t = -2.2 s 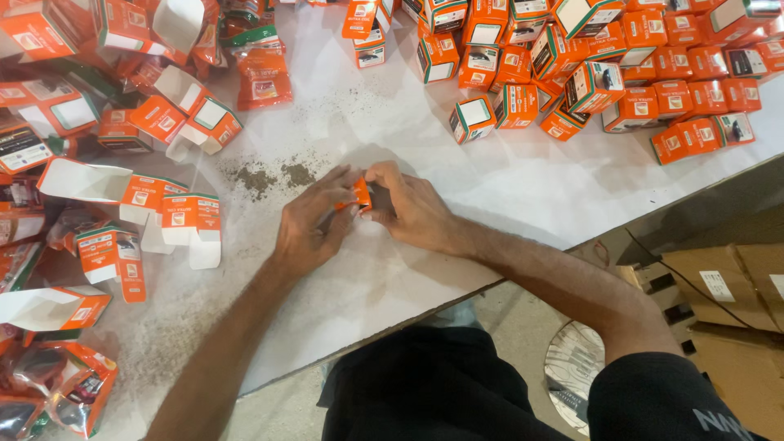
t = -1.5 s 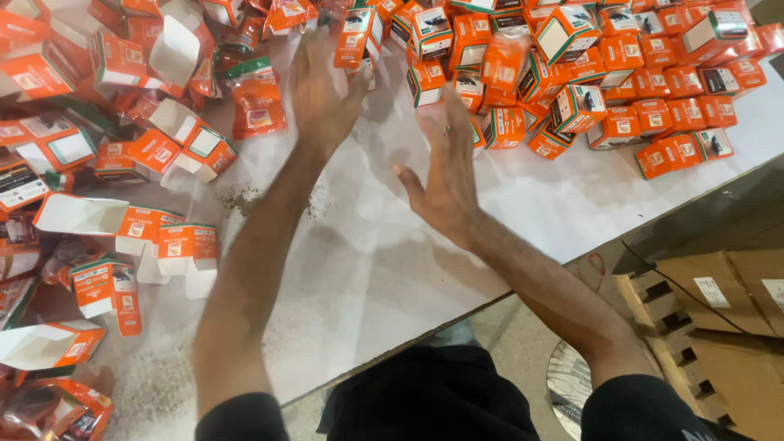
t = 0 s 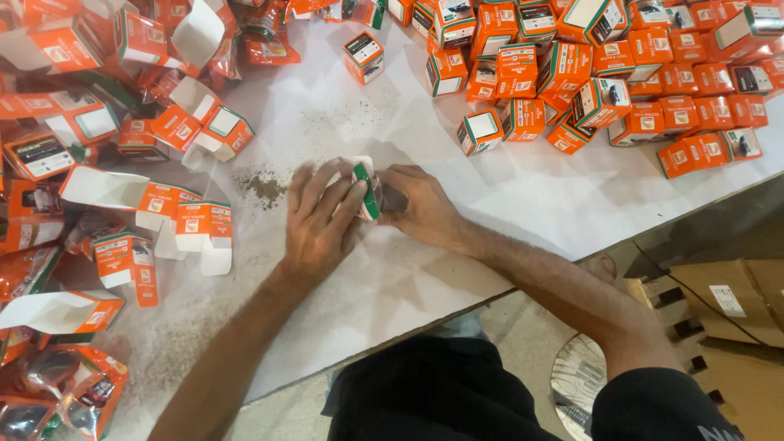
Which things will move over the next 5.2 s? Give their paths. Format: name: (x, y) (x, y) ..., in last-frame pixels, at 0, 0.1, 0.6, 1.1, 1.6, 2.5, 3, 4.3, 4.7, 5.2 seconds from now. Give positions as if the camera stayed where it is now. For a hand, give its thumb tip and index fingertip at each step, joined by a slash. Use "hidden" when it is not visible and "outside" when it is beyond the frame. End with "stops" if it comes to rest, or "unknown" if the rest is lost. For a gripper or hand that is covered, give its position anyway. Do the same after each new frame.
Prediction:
small orange carton: (371, 200) (365, 195) (359, 196) (361, 195) (373, 199) (439, 105) stops
small orange carton: (203, 224) (203, 224) (203, 224) (203, 224) (203, 224) (372, 176) (371, 172) (358, 194) (358, 194) (366, 196)
orange plastic packet with part: hidden hidden hidden hidden hidden hidden (258, 95) (355, 189) (355, 185) hidden
left hand: (362, 210)/(362, 184) (362, 208)/(358, 188) (357, 185)/(351, 170) (354, 188)/(353, 173) (368, 210)/(365, 199) (315, 141)/(333, 114) (297, 113)/(265, 57) (362, 186)/(337, 160) (349, 196)/(357, 187) (349, 200)/(360, 180)
right hand: (370, 222)/(370, 179) (369, 224)/(367, 180) (371, 220)/(371, 172) (376, 218)/(368, 189) (379, 215)/(377, 184) (367, 195)/(370, 144) (368, 196)/(382, 137) (373, 225)/(370, 176) (375, 219)/(362, 188) (377, 217)/(380, 186)

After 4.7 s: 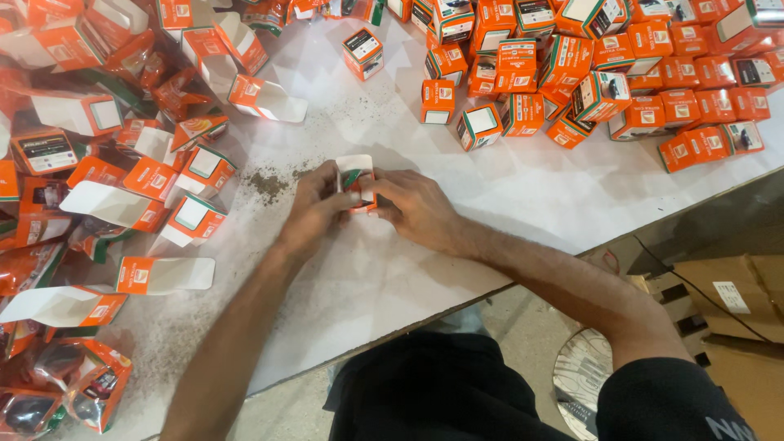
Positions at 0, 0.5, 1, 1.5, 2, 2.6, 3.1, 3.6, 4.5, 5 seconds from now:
small orange carton: (358, 190) (365, 192) (363, 196) (467, 57) (480, 53) stops
small orange carton: (205, 172) (205, 172) (205, 172) (210, 163) (368, 169) (372, 178) (371, 188) (364, 182) (358, 187) (361, 189)
orange plastic packet with part: (198, 130) (198, 130) (198, 130) (198, 130) (206, 116) (264, 120) (369, 189) (363, 179) (362, 189) hidden
left hand: (349, 192)/(357, 183) (350, 196)/(360, 176) (363, 220)/(360, 206) (235, 171)/(191, 143) (236, 142)/(211, 102) (274, 134)/(259, 104) (364, 202)/(359, 177) (360, 168)/(356, 155) (350, 174)/(342, 180) (347, 175)/(362, 181)
right hand: (375, 215)/(362, 184) (377, 213)/(380, 182) (380, 216)/(369, 193) (386, 169)/(401, 122) (370, 188)/(380, 135) (376, 207)/(379, 161) (375, 216)/(373, 167) (375, 215)/(375, 165) (370, 213)/(366, 186) (369, 188)/(378, 168)

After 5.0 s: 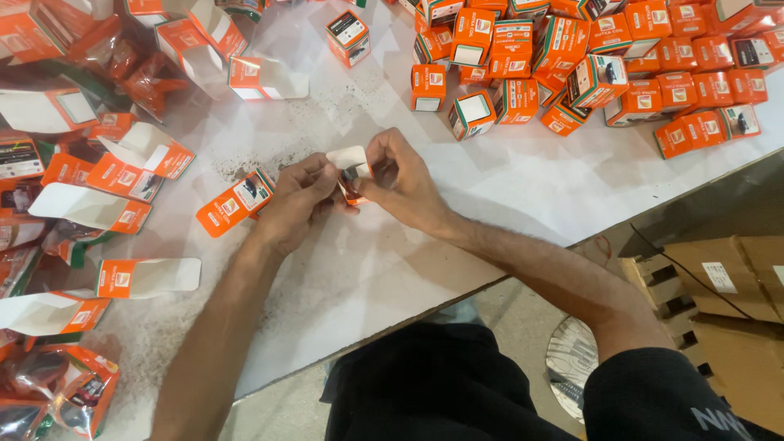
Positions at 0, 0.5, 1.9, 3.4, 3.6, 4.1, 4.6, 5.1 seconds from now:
small orange carton: (352, 181) (361, 184) (436, 24) (385, 56) stops
small orange carton: (245, 197) (245, 197) (253, 195) (344, 183) (336, 183) (340, 184) (342, 183) (347, 182)
left hand: (336, 168)/(352, 173) (351, 183)/(353, 166) (279, 204)/(248, 178) (346, 180)/(345, 169) (338, 176)/(332, 164) (325, 173)/(329, 177) (335, 171)/(338, 172) (346, 195)/(342, 180)
right hand: (359, 180)/(369, 159) (371, 194)/(360, 165) (382, 159)/(381, 99) (357, 211)/(349, 164) (358, 209)/(356, 155) (363, 204)/(344, 171) (360, 203)/(350, 177) (359, 203)/(359, 166)

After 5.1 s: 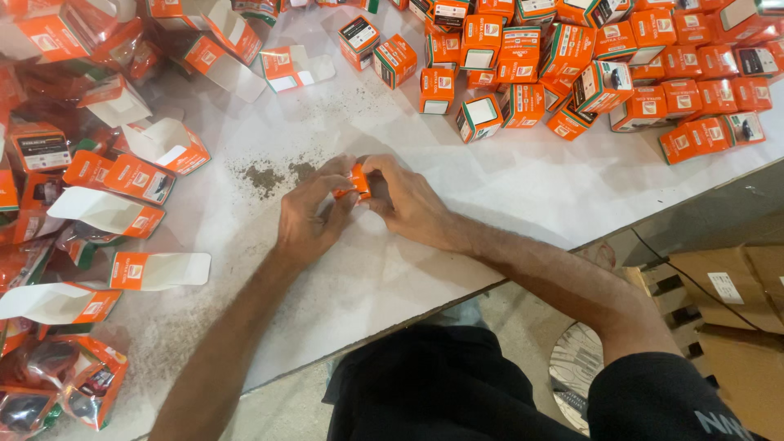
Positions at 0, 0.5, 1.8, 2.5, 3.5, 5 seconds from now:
small orange carton: (354, 183) (389, 115) (448, 43) stops
small orange carton: hidden hidden (352, 183) (356, 188) (356, 191) (495, 7)
small orange carton: hidden hidden (326, 128) (326, 128) (326, 128) (374, 150)
orange plastic packet with part: hidden hidden (267, 150) (354, 185) hidden hidden
left hand: (353, 195)/(349, 181) (331, 156)/(322, 125) (286, 170)/(262, 147) (347, 189)/(337, 170) (342, 183)/(347, 160) (363, 194)/(350, 132)
right hand: (365, 204)/(366, 167) (391, 145)/(395, 113) (363, 210)/(360, 165) (365, 214)/(358, 166) (369, 209)/(358, 171) (372, 152)/(372, 125)

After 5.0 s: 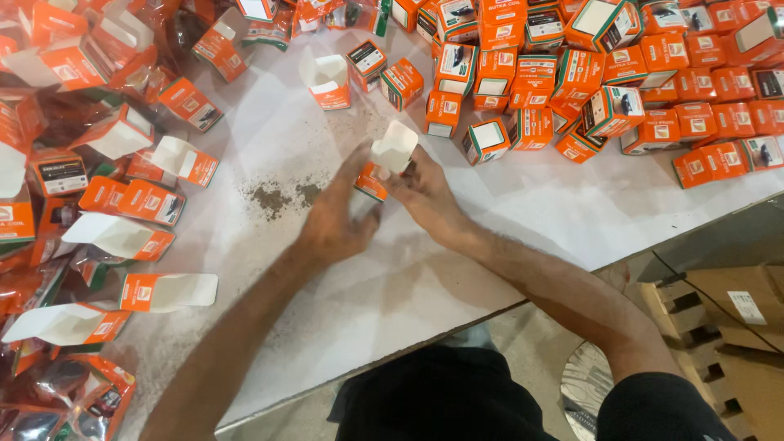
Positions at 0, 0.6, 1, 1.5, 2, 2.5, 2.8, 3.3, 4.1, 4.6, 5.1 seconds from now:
small orange carton: (381, 169) (355, 204) (349, 211) (350, 208) (349, 201) (348, 204) (353, 208) (361, 209) (357, 222) (359, 220) (472, 78)
orange plastic packet with part: hidden hidden (237, 184) (343, 203) (346, 196) (349, 207) hidden hidden hidden hidden hidden
orange plastic packet with part: hidden (301, 45) (329, 129) stops
left hand: (370, 212)/(358, 152) (300, 65)/(273, 43) (253, 183)/(211, 169) (358, 230)/(355, 209) (353, 186)/(353, 176) (350, 198)/(339, 199) (350, 197)/(351, 182) (355, 224)/(354, 214) (349, 228)/(345, 223) (353, 248)/(356, 237) (373, 205)/(367, 167)
right hand: (379, 171)/(379, 144) (357, 233)/(350, 181) (358, 241)/(351, 194) (362, 239)/(363, 204) (370, 226)/(367, 183) (374, 230)/(357, 196) (374, 231)/(358, 195) (370, 227)/(375, 195) (364, 237)/(356, 210) (374, 243)/(364, 232) (446, 130)/(455, 105)

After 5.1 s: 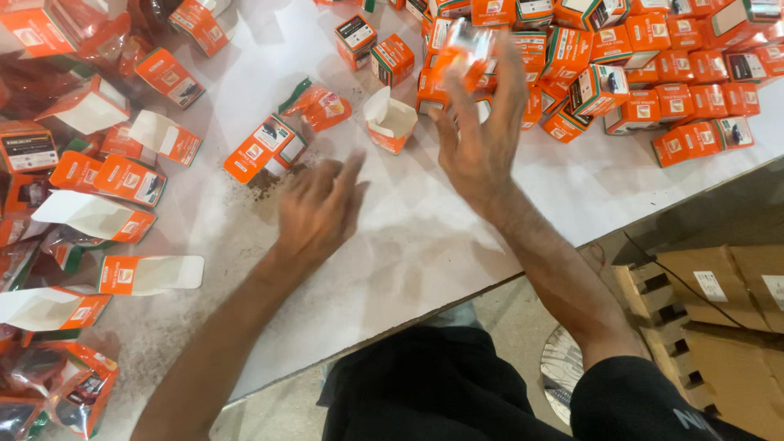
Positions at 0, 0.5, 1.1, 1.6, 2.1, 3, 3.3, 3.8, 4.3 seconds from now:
small orange carton: (463, 56) (472, 10) (472, 10) hidden hidden hidden hidden hidden hidden
small orange carton: (390, 123) (383, 160) (362, 185) (356, 179) (356, 179) (352, 181) (354, 184) (357, 185) (361, 177)
small orange carton: (267, 148) (247, 162) (221, 184) stops
orange plastic packet with part: (317, 107) (301, 90) (300, 153) (353, 177) (354, 175) (350, 180) hidden hidden hidden
left hand: (363, 187)/(357, 147) (333, 120)/(327, 84) (325, 174)/(297, 134) (356, 198)/(353, 182) (361, 179)/(359, 168) (337, 175)/(348, 174) (344, 173)/(344, 169) (361, 198)/(360, 181) (341, 205)/(346, 180)
right hand: (436, 109)/(448, 83) (376, 185)/(382, 129) (368, 210)/(363, 166) (363, 214)/(364, 167) (367, 208)/(361, 154) (386, 210)/(361, 172) (379, 206)/(364, 183) (369, 202)/(379, 171) (392, 186)/(371, 174)

